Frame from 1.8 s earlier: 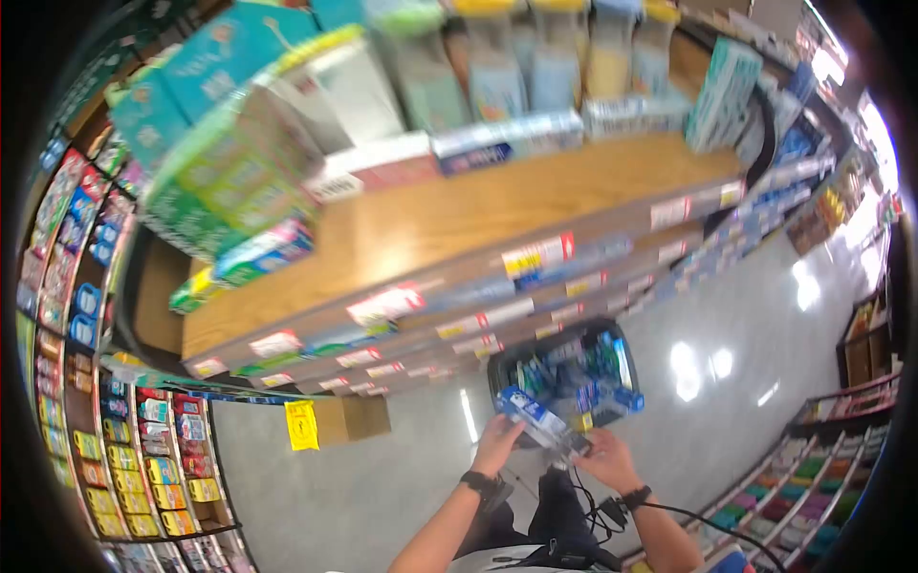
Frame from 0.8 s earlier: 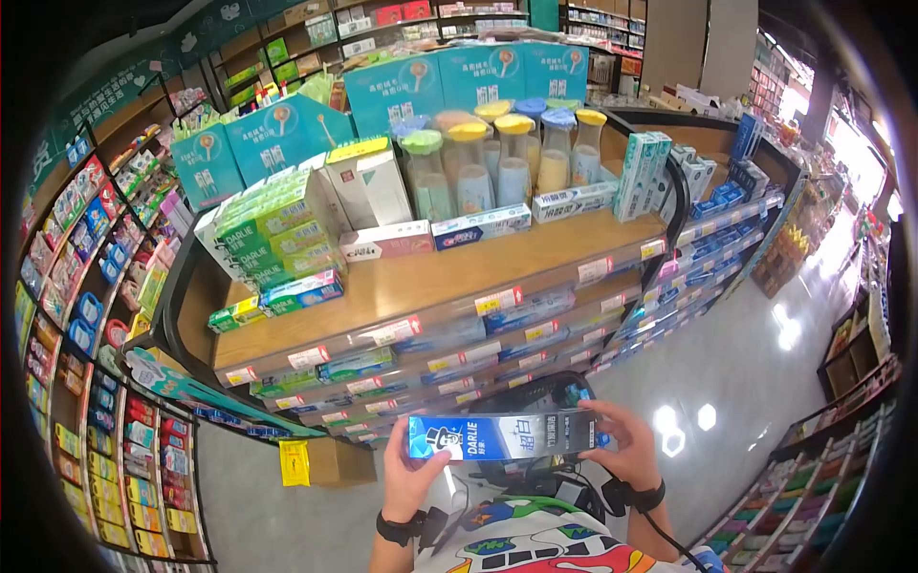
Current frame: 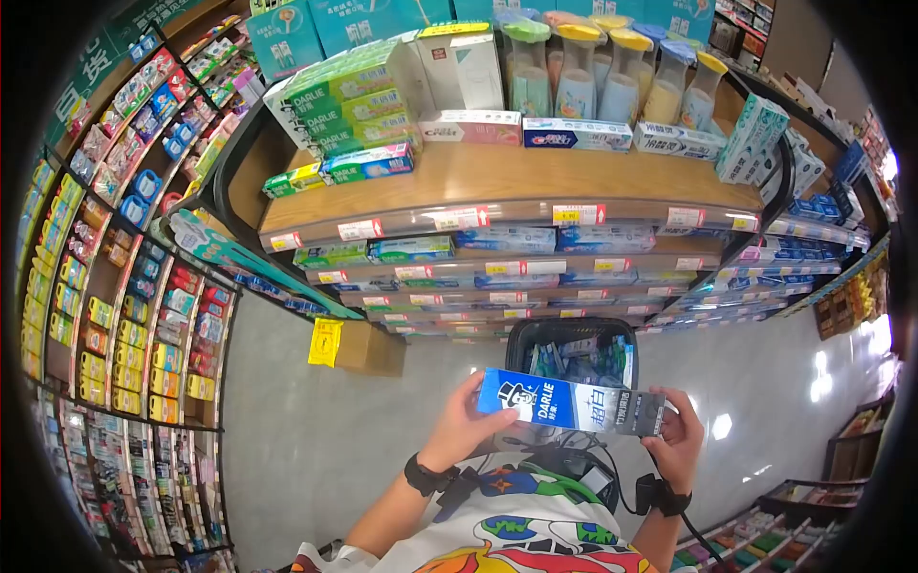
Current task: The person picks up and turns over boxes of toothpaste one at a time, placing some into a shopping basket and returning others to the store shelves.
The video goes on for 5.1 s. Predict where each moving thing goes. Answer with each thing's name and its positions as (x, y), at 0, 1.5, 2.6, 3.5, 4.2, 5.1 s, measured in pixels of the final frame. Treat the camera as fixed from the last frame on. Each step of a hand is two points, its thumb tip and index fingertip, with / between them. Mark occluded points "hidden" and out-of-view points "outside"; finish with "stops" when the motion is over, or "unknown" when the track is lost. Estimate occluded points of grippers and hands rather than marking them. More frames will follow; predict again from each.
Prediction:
blue and gray Darlie toothpaste box: (571, 404) outside (418, 515) (410, 518) (408, 520) (407, 535)
left hand: (514, 414)/(510, 381) outside/(416, 564) (370, 528)/(368, 507) (369, 531)/(354, 503) (358, 528)/(356, 506) (360, 540)/(361, 522)
right hand: (638, 442)/(663, 389) outside/(564, 561) (497, 539)/(501, 494) (489, 540)/(494, 500) (488, 545)/(492, 505) (485, 552)/(483, 519)

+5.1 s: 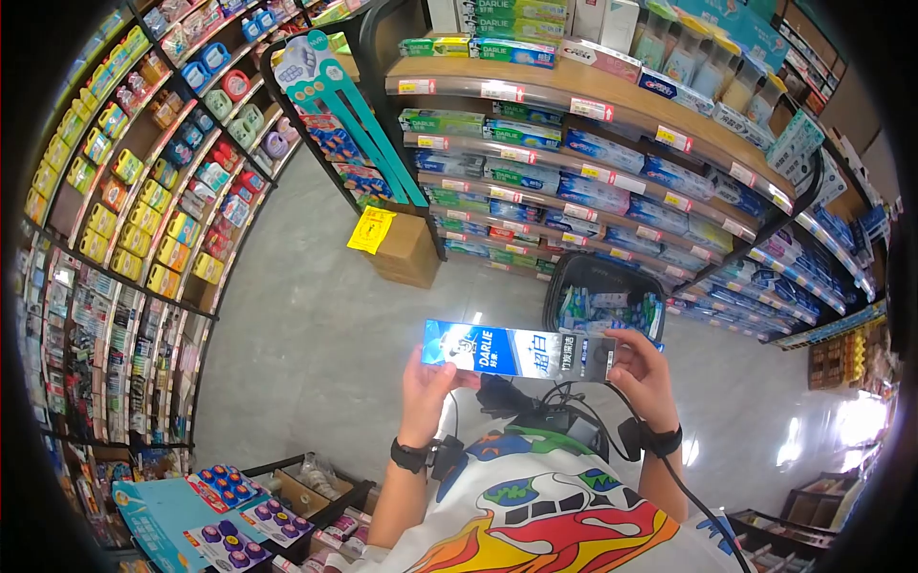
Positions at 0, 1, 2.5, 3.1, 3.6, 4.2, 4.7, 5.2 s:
blue and gray Darlie toothpaste box: (519, 352) (550, 373) (463, 198) (465, 170) hidden hidden hidden hidden
left hand: (451, 362)/(451, 344) (491, 413)/(465, 345) (430, 205)/(432, 202) (438, 164)/(441, 167) (432, 159)/(437, 163) (426, 168)/(431, 174) (423, 295)/(428, 297) (533, 333)/(532, 335)
right hand: (606, 374)/(608, 332) (631, 381)/(646, 356) (504, 208)/(512, 191) (488, 175)/(494, 174) (491, 179)/(493, 178) (472, 179)/(478, 174) (598, 319)/(596, 317) (642, 367)/(660, 363)

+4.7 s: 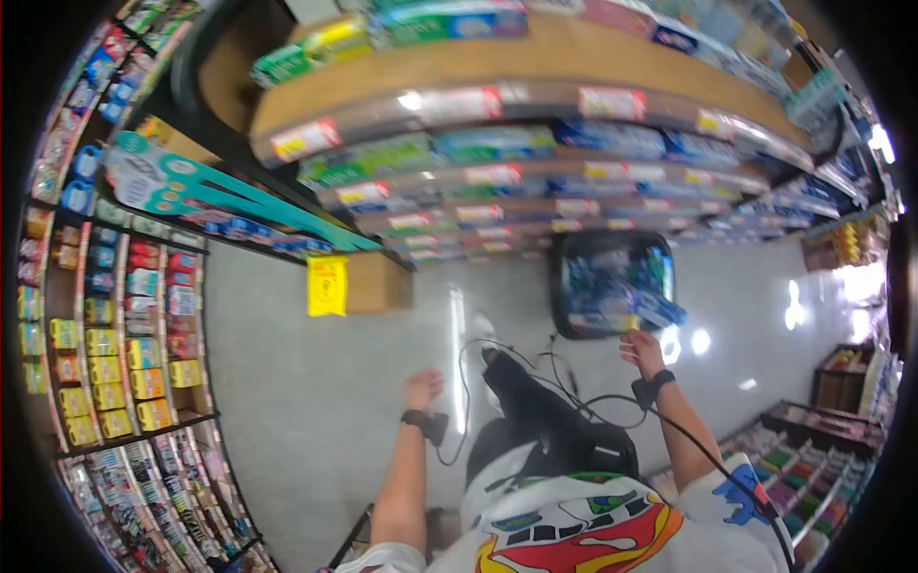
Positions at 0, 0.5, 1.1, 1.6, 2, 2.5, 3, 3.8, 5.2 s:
white and yellow toothpaste box: (610, 322) (610, 322) (617, 313) (669, 330) (738, 353) (787, 414) (773, 418) (755, 405) (766, 307)
left hand: (427, 371)/(433, 368) (560, 364)/(558, 362) (619, 333)/(619, 335) (626, 335)/(627, 326) (671, 381)/(660, 343) (701, 476)/(697, 426) (684, 477)/(682, 428) (690, 442)/(680, 404) (722, 310)/(708, 281)
right hand: (631, 336)/(626, 330) (678, 359)/(692, 344) (633, 322)/(637, 318) (708, 336)/(702, 321) (783, 353)/(789, 307) (821, 396)/(846, 325) (802, 408)/(826, 348) (780, 408)/(793, 362) (782, 337)/(784, 307)

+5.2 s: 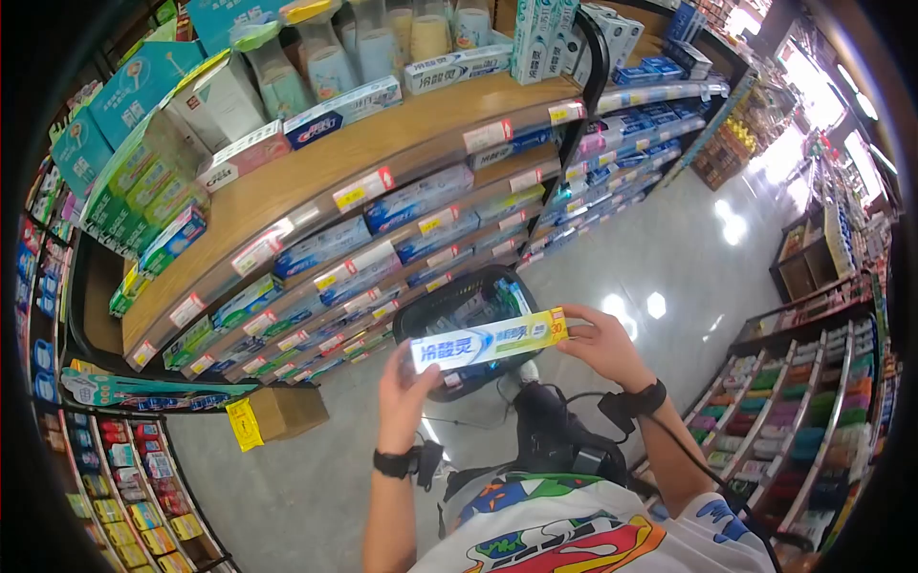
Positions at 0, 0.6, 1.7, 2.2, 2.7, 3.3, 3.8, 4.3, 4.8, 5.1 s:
white and yellow toothpaste box: (488, 341) (521, 222) hidden (513, 202) hidden hidden (508, 204) stops
white and blue toothpaste box: (523, 336) (523, 336) (523, 336) (523, 336) (526, 334) (494, 346) (502, 376) (507, 374) (523, 379) (528, 367)
left hand: (433, 368)/(417, 343) (502, 246)/(485, 239) (502, 222)/(471, 214) (503, 223)/(477, 212) (497, 370)/(499, 378) (442, 371)/(422, 345) (444, 438)/(420, 404) (455, 442)/(432, 411) (476, 439)/(450, 410) (480, 419)/(462, 387)
right hand: (562, 349)/(558, 309) (559, 217)/(556, 198) (538, 208)/(546, 181) (548, 217)/(551, 187) (537, 334)/(545, 324) (552, 348)/(544, 325) (604, 363)/(585, 338) (612, 346)/(594, 314) (620, 344)/(601, 314) (629, 335)/(612, 303)

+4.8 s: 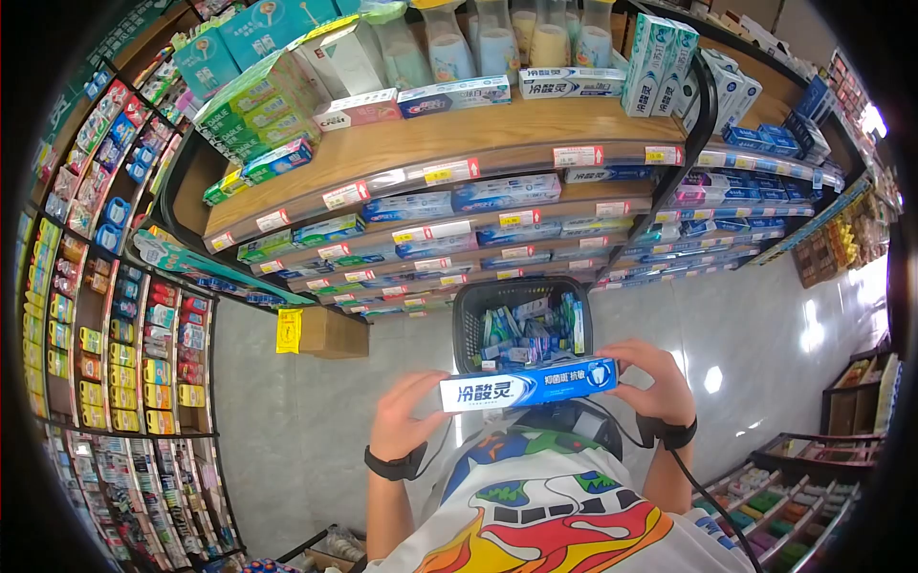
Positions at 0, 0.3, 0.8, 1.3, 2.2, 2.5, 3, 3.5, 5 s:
white and blue toothpaste box: (528, 385) (545, 375) (584, 341) (621, 228) hidden hidden hidden hidden hidden
blue and pink Crest toothpaste box: hidden hidden hidden hidden hidden hidden hidden (555, 344) (471, 333)
left hand: (453, 412)/(442, 377) (464, 398)/(460, 364) (501, 350)/(498, 309) (568, 227)/(558, 195) (594, 181)/(587, 186) (598, 183)/(586, 188) (533, 297)/(537, 294) (498, 368)/(502, 367) (394, 344)/(409, 333)
right hand: (612, 391)/(603, 355) (624, 387)/(619, 351) (657, 368)/(664, 326) (677, 255)/(680, 240) (639, 183)/(646, 174) (630, 187)/(639, 176) (637, 295)/(639, 286) (529, 358)/(539, 351) (547, 320)/(543, 302)

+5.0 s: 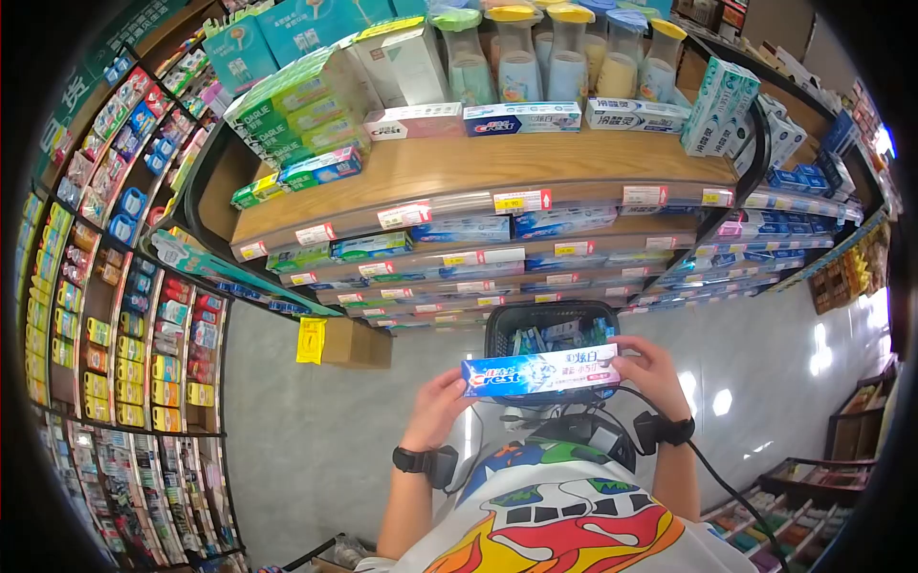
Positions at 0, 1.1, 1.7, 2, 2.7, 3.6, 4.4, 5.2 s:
blue and pink Crest toothpaste box: (541, 372) (503, 310) (528, 319) (546, 328) (585, 374) (604, 374) (592, 250) (567, 214)
left hand: (461, 381)/(472, 368) (443, 319)/(448, 317) (466, 314)/(470, 316) (481, 327)/(483, 327) (524, 385)/(520, 368) (545, 374)/(542, 368) (539, 263)/(532, 242) (530, 214)/(524, 205)
right hand: (618, 362)/(611, 343) (558, 309)/(558, 297) (587, 326)/(587, 322) (605, 334)/(603, 327) (640, 378)/(638, 353) (659, 377)/(655, 368) (648, 262)/(651, 237) (599, 209)/(601, 202)

